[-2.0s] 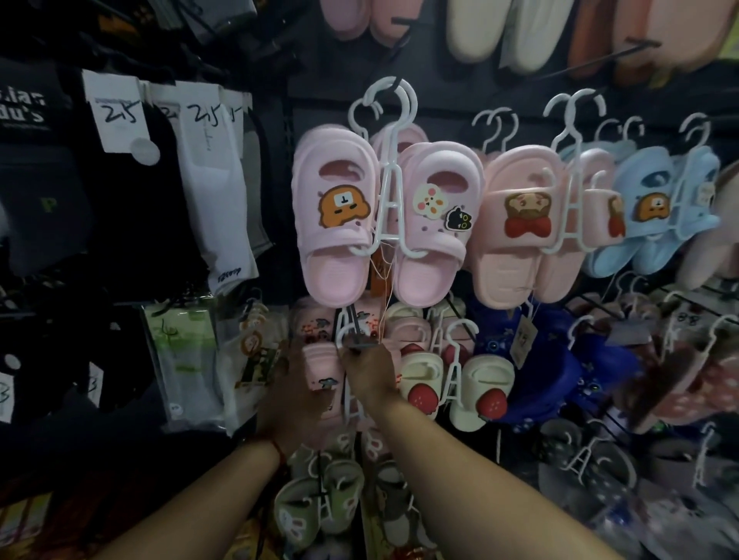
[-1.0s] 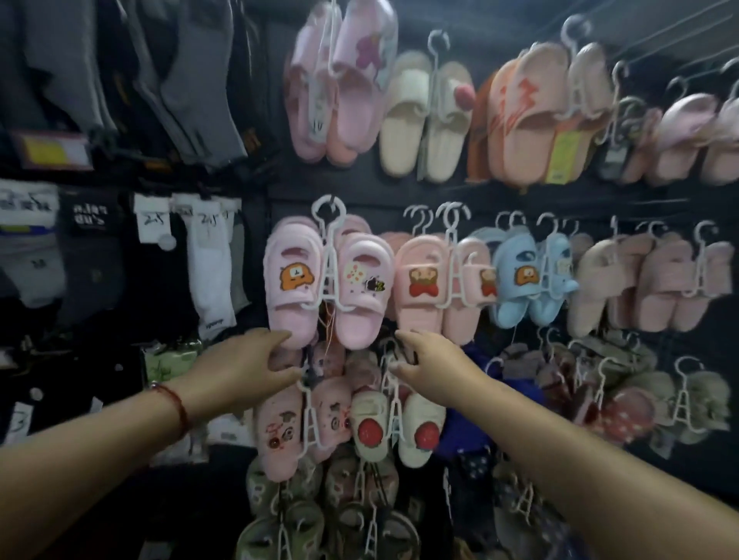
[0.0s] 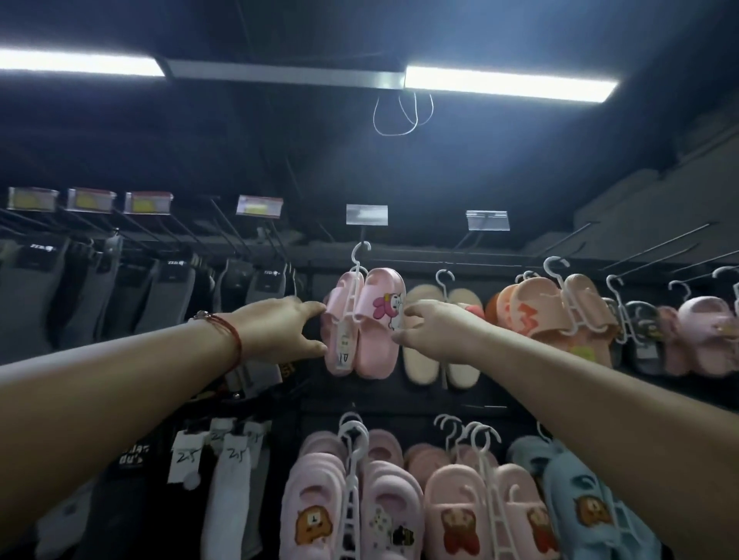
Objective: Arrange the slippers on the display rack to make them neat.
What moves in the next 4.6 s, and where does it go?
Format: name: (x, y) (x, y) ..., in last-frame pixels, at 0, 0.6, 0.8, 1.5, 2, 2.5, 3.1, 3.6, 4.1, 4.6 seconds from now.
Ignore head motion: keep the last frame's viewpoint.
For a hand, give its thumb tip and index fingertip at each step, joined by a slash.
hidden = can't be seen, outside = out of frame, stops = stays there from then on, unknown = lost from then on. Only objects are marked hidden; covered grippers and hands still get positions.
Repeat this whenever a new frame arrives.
peach slipper pair with orange zigzag: (560, 318) (560, 318) (560, 318) (560, 318) (560, 318) (560, 318) (560, 318) (560, 318) (560, 318) (544, 330)
left hand: (329, 346)/(326, 301) (327, 333)/(342, 284) (329, 329)/(345, 283) (342, 315)/(360, 288) (344, 318)/(358, 300) (351, 304)/(331, 284) (353, 312)/(326, 311) (353, 312)/(326, 289) (400, 361)/(399, 320) (550, 357)/(533, 311)
right hand: (391, 329)/(406, 310) (355, 321)/(363, 280) (377, 321)/(370, 280) (368, 323)/(360, 287) (365, 331)/(360, 297) (366, 310)/(380, 284) (369, 308)/(381, 316) (370, 306)/(395, 297) (418, 339)/(422, 332) (609, 337)/(604, 331)

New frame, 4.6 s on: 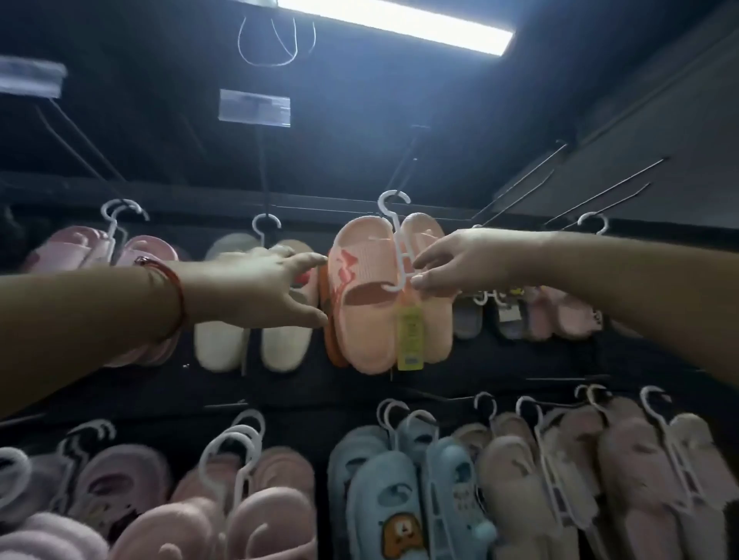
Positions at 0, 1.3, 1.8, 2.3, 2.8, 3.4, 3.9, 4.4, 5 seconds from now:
peach slipper pair with orange zigzag: (393, 291) (386, 297) (384, 305) (392, 297) (381, 298) (385, 299) (387, 296) (385, 285) (385, 285)
small pink slipper pair with pink bear charms: (583, 312) (583, 312) (583, 312) (583, 312) (583, 312) (583, 312) (583, 312) (583, 312) (606, 290)
left hand: (329, 319)/(327, 254) (391, 302)/(394, 239) (392, 292)/(389, 243) (382, 255)/(346, 211) (377, 255)/(377, 271) (390, 254)/(359, 268) (393, 296)/(348, 259) (493, 345)/(461, 282) (625, 328)/(580, 279)
right hand: (408, 284)/(416, 278) (408, 258)/(413, 238) (402, 259)/(405, 249) (434, 242)/(451, 233) (428, 254)/(410, 274) (434, 252)/(415, 271) (463, 292)/(460, 287) (540, 328)/(524, 293) (679, 300)/(660, 278)

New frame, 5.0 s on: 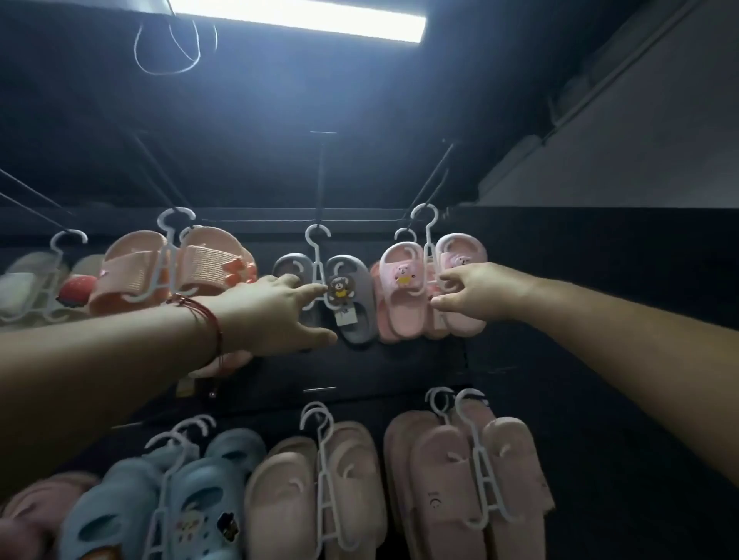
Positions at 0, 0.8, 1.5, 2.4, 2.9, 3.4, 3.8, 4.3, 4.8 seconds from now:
small pink slipper pair with pink bear charms: (432, 286) (417, 290) (411, 300) (413, 298) (416, 297) stops
dusty pink slipper pair with ribbed smiley straps: (479, 487) (479, 487) (479, 487) (479, 487) (479, 487) (479, 487) (479, 487) (481, 500) (466, 496)
left hand: (339, 336)/(328, 281) (406, 308)/(412, 251) (404, 291)/(414, 262) (425, 269)/(382, 280) (422, 268)/(400, 284) (436, 364)/(403, 324) (468, 463)/(444, 398) (482, 544)/(464, 459) (448, 523)/(452, 466)
right hand: (428, 299)/(437, 273) (468, 284)/(450, 242) (440, 292)/(434, 261) (448, 265)/(435, 277) (458, 260)/(437, 277) (483, 313)/(484, 309) (520, 406)/(512, 382) (523, 486)/(511, 454) (506, 471)/(497, 448)

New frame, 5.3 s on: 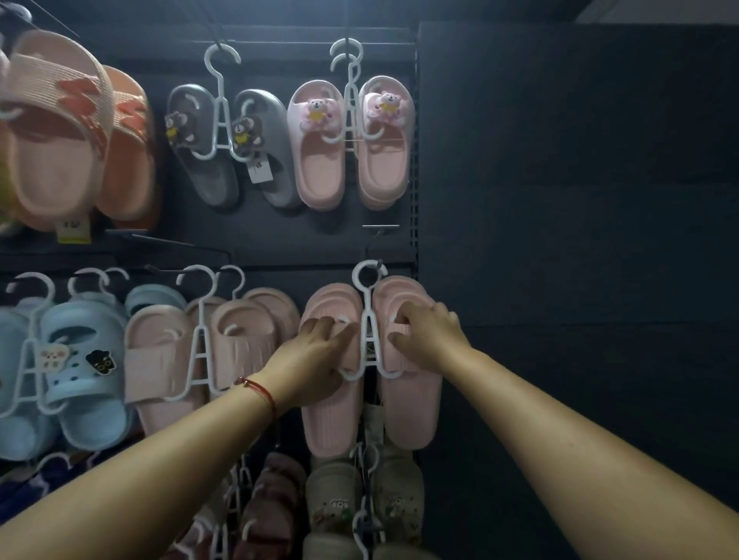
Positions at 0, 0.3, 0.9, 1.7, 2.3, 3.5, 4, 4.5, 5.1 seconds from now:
beige-pink slipper pair with textured straps: (199, 360) (199, 360) (199, 360) (199, 360) (199, 360) (188, 377) (214, 377) (228, 366) (228, 366)
left hand: (333, 371)/(351, 320) (355, 365)/(349, 315) (335, 326)/(313, 321) (350, 347)/(315, 303) (222, 422)/(232, 341) (142, 414)/(165, 336) (145, 388)/(192, 333) (176, 369)/(209, 318) (215, 346)/(173, 322)
right hand: (392, 332)/(399, 324) (389, 330)/(395, 316) (400, 318)/(414, 323) (410, 323)/(416, 328) (361, 359)/(381, 318) (198, 354)/(231, 330) (224, 335)/(242, 320) (239, 327)/(253, 315) (243, 327)/(291, 324)

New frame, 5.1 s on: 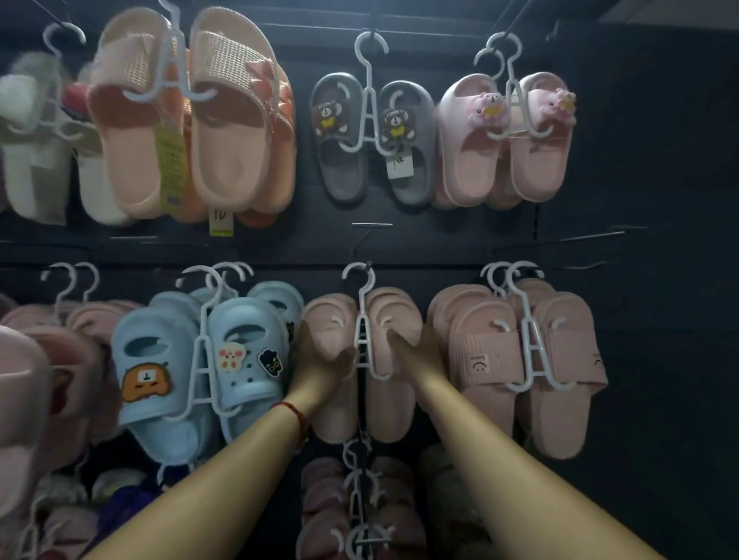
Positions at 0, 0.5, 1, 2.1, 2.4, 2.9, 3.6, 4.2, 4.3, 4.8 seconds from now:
left hand: (352, 346)/(299, 320) (370, 364)/(335, 313) (317, 401)/(311, 325) (125, 442)/(182, 348) (142, 403)/(188, 345) (171, 421)/(205, 337) (177, 334)/(180, 323) (191, 355)/(181, 336) (193, 359)/(179, 335) (175, 364)/(131, 309)
right hand: (386, 327)/(418, 325) (385, 340)/(401, 313) (391, 357)/(404, 344) (255, 423)/(238, 341) (244, 374)/(219, 307) (240, 381)/(221, 307) (233, 333)/(257, 324) (237, 334)/(261, 328) (239, 336)/(258, 331) (243, 354)/(277, 347)

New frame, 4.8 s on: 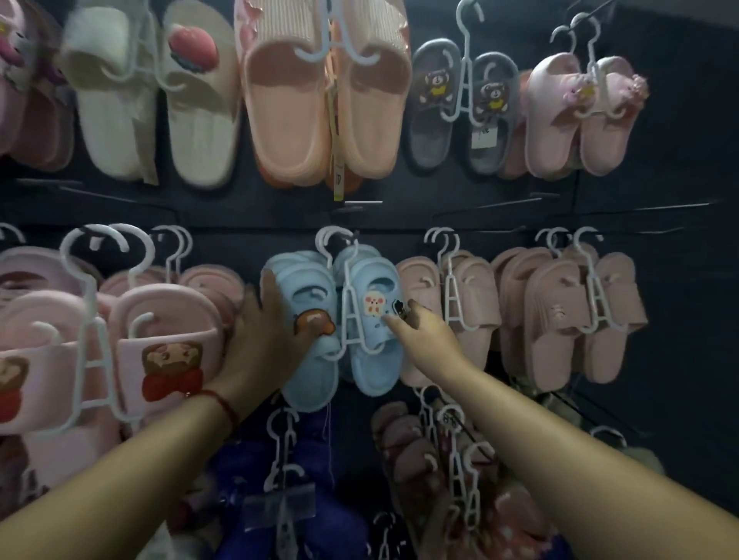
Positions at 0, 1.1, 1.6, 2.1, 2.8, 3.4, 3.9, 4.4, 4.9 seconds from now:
pink slipper pair with red-bow girl decoration: (102, 375) (127, 373) (168, 374) (189, 369) (168, 370) (170, 370) (172, 370) (164, 372) (133, 373)
left hand: (326, 321)/(266, 272) (144, 412)/(135, 321) (1, 472)/(53, 335) (39, 438)/(99, 330) (87, 392)/(49, 286) (84, 347)/(89, 323) (107, 355)/(81, 321) (111, 353)/(64, 320) (87, 404)/(5, 338)
right hand: (387, 310)/(399, 304) (281, 357)/(303, 323) (136, 406)/(131, 308) (186, 367)/(150, 292) (139, 386)/(172, 290) (174, 330)/(184, 327) (182, 330)/(191, 326) (178, 331)/(187, 339) (149, 390)/(168, 387)

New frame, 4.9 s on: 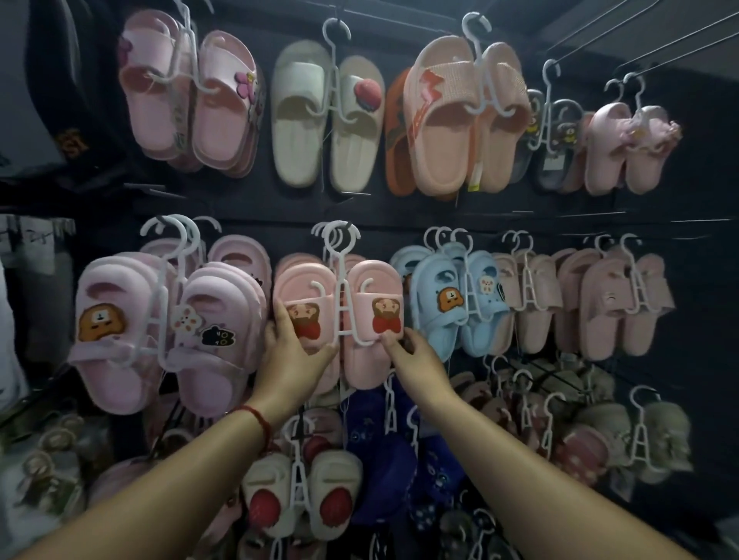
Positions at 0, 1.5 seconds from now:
pink slipper pair with red-bow girl decoration: (338, 326) (305, 324)
left hand: (336, 340)/(273, 295) (65, 418)/(90, 310)
right hand: (385, 329)/(385, 330) (182, 372)/(197, 292)

